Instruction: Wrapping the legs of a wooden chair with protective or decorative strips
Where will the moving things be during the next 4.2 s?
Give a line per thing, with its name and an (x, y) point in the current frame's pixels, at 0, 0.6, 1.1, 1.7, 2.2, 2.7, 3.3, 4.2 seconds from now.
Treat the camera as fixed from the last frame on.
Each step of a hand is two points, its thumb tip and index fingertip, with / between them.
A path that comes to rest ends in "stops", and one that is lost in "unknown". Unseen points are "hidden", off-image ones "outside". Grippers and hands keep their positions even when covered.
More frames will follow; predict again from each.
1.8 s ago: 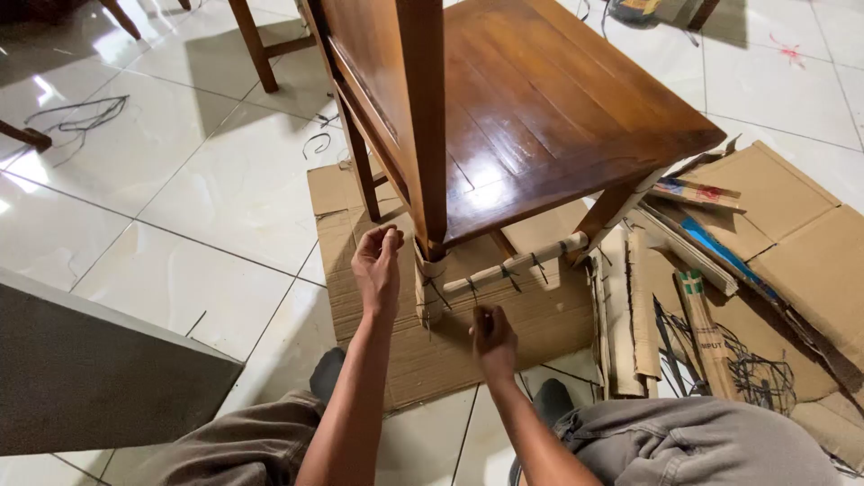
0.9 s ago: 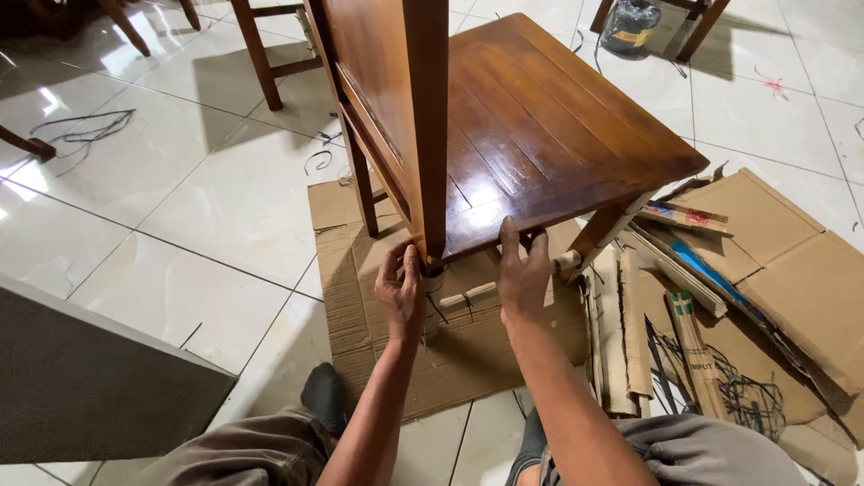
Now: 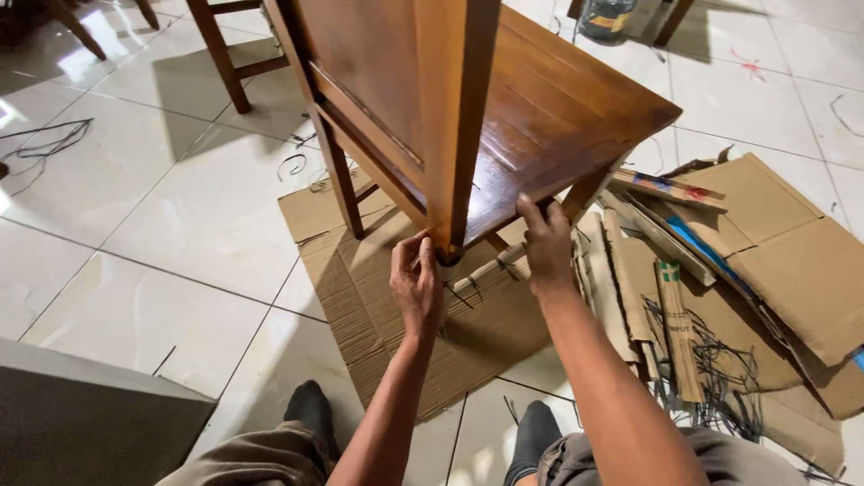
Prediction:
glossy wooden chair: (479, 128) (483, 136) (477, 133) (496, 139) (520, 127) (536, 140) (536, 135) (495, 147)
left hand: (428, 238)/(431, 238) (482, 265)/(486, 267) (496, 279)/(505, 264) (311, 146)/(335, 139) (352, 158)/(372, 150) (402, 245)/(416, 228) (423, 240)/(402, 214) (577, 345)/(570, 334)
right hand: (518, 196)/(528, 192) (566, 202)/(563, 199) (622, 220)/(611, 214) (627, 262)/(616, 242) (703, 197)/(695, 192) (725, 192)/(697, 176) (700, 197)/(703, 177) (738, 259)/(740, 248)

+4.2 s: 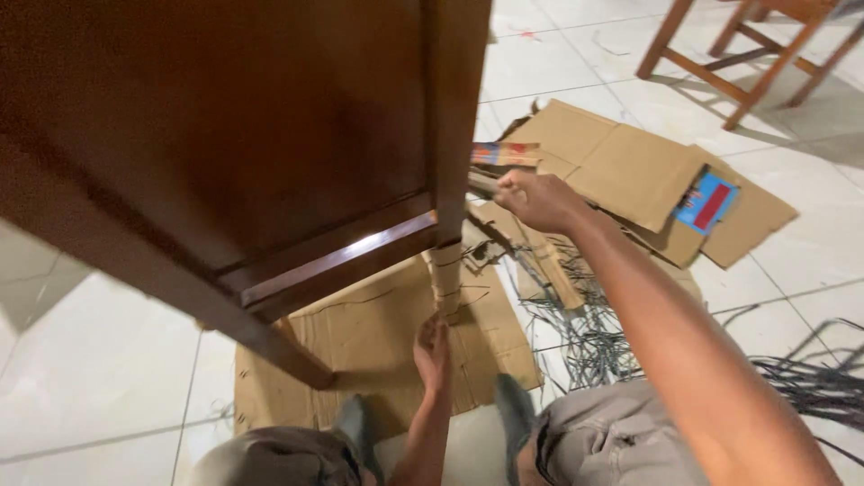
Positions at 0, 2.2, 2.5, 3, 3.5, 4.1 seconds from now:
glossy wooden chair: (304, 175) (304, 175) (304, 175) (304, 175) (304, 175) (329, 168)
rolled cardboard sleeve: hidden (494, 198) (561, 203) (566, 214) (528, 214) (528, 214)
ragged corrugated cardboard strip: hidden (484, 228) (547, 239) (550, 246) (541, 246) (529, 246)
left hand: (441, 324)/(436, 317) (514, 344)/(514, 338) (501, 358)/(508, 338) (503, 393)/(504, 357) (354, 279)/(358, 282) (153, 260)/(179, 275)
right hand: (497, 201)/(501, 191) (531, 240)/(527, 217) (602, 271)/(601, 245) (608, 285)/(620, 260) (492, 222)/(510, 168) (360, 268)/(387, 199)

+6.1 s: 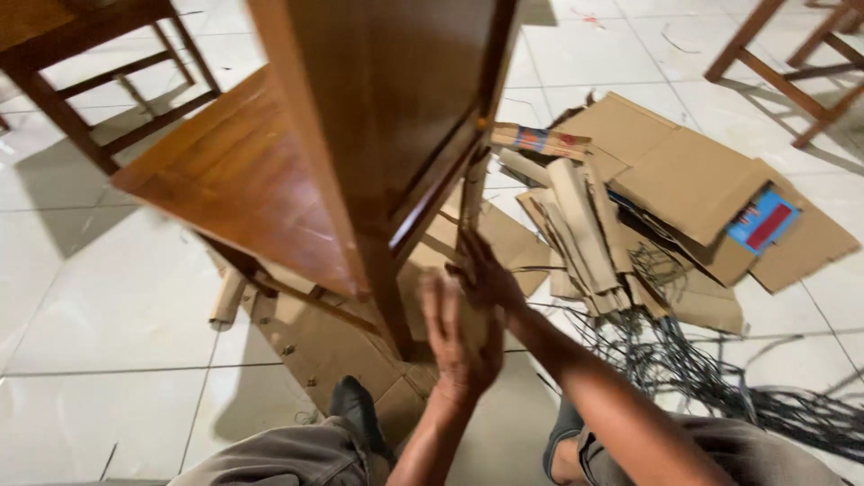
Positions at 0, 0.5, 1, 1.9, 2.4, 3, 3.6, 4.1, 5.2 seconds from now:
rolled cardboard sleeve: (582, 223) (582, 223) (582, 223) (613, 229) (596, 232) (586, 233) (600, 233) (584, 261) (414, 371)
left hand: (480, 299)/(459, 275) (532, 408)/(535, 398) (514, 448)/(518, 437) (513, 445)/(518, 437) (510, 446)/(520, 440) (511, 448)/(518, 443) (513, 443)/(519, 439) (512, 448)/(516, 442) (398, 391)/(403, 367)
right hand: (459, 264)/(459, 232) (590, 340)/(604, 324) (616, 334)/(619, 328) (616, 306)/(634, 298) (608, 300)/(625, 301) (592, 307)/(596, 303) (601, 284)/(618, 289) (578, 338)/(580, 317) (434, 409)/(436, 381)

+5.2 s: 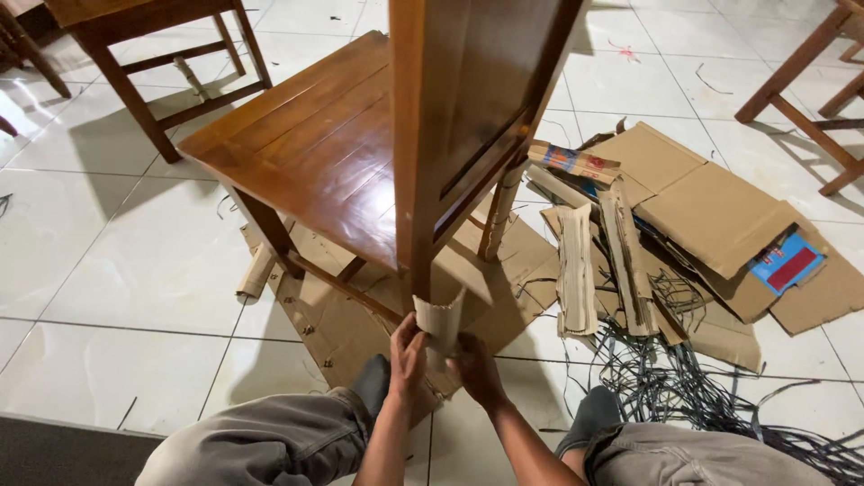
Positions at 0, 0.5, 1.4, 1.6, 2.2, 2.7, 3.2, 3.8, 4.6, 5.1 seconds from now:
rolled cardboard sleeve: (437, 328) (410, 313) (409, 310) (407, 312) (409, 313) (410, 321) (413, 307) stops
black plastic tie string: hidden hidden hidden hidden hidden hidden hidden hidden (604, 357) (521, 354)
left hand: (425, 335)/(431, 317) (398, 314)/(381, 301) (406, 332)/(386, 301) (406, 337)/(379, 303) (405, 336)/(390, 313) (398, 344)/(387, 324) (446, 384)/(444, 382) (511, 411)/(508, 408) (503, 412)/(500, 409) (490, 372)/(497, 385)
right hand: (451, 365)/(455, 342) (407, 320)/(427, 298) (407, 324)/(427, 301) (407, 328)/(433, 300) (402, 330)/(425, 308) (407, 343)/(430, 319) (467, 369)/(481, 362) (540, 401)/(548, 398) (592, 376)/(598, 366) (494, 393)/(491, 388)

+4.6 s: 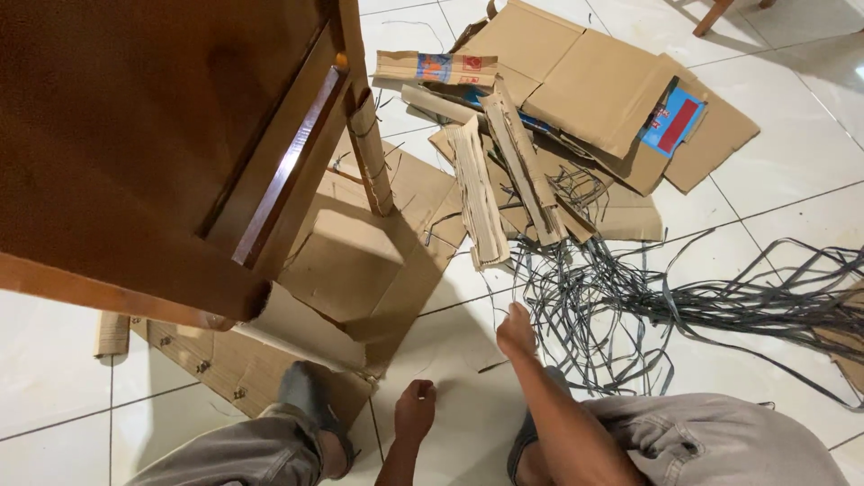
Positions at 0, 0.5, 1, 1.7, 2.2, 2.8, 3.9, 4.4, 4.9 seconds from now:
black plastic tie string: (514, 297) (429, 336) (423, 371) (451, 400) (438, 389) (451, 454) (440, 370) (415, 383) (421, 367)
left hand: (432, 392)/(430, 387) (402, 367)/(415, 375) (403, 371)/(414, 378) (440, 419)/(438, 418) (434, 405)/(433, 402) (438, 396)/(437, 412) (429, 394)/(424, 375) (393, 371)/(413, 380) (363, 375)/(383, 370)
right hand: (508, 320)/(511, 307) (410, 392)/(406, 386) (428, 443)/(445, 453) (456, 345)/(451, 349) (437, 328)/(431, 326) (409, 464)/(417, 474) (436, 368)/(432, 358) (419, 373)/(419, 380) (471, 347)/(469, 367)

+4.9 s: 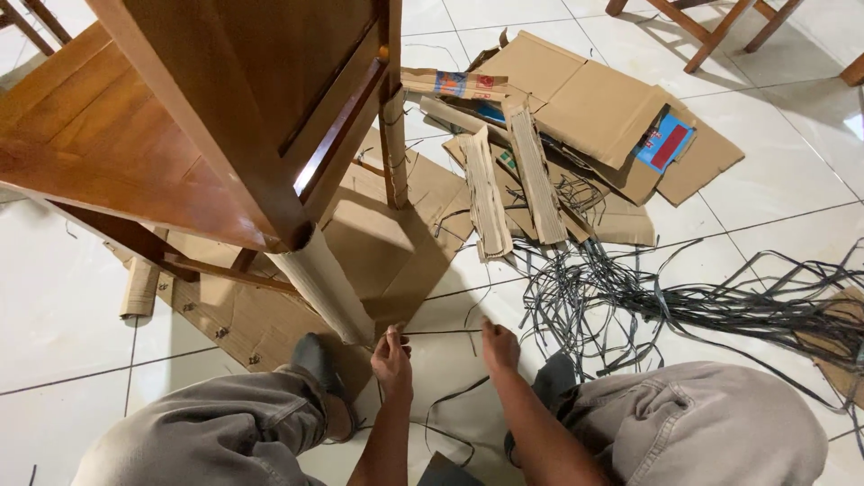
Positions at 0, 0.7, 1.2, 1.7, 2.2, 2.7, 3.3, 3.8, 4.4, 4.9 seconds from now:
rolled cardboard sleeve: (325, 289) (325, 289) (325, 289) (319, 294) (305, 295) (303, 284) (298, 282) (300, 280) (293, 280) (284, 292)
black plastic tie string: (440, 332) (412, 338) (419, 349) (362, 307) (291, 288) (304, 285) (311, 262) (298, 284) (268, 277) (242, 272)
left hand: (389, 330)/(406, 329) (401, 336)/(415, 343) (373, 327)/(388, 333) (316, 333)/(294, 322) (299, 294)/(264, 269) (317, 276)/(279, 252) (314, 271)/(292, 257) (319, 289)/(290, 251) (299, 291)/(261, 250) (246, 261)/(258, 257)
right hand: (486, 320)/(482, 340) (419, 339)/(418, 331) (428, 323)/(428, 328) (380, 296)/(378, 294) (312, 277)/(314, 273) (322, 277)/(322, 269) (325, 261)/(325, 253) (280, 290)/(287, 257) (244, 288)/(274, 260) (244, 285)/(274, 263)

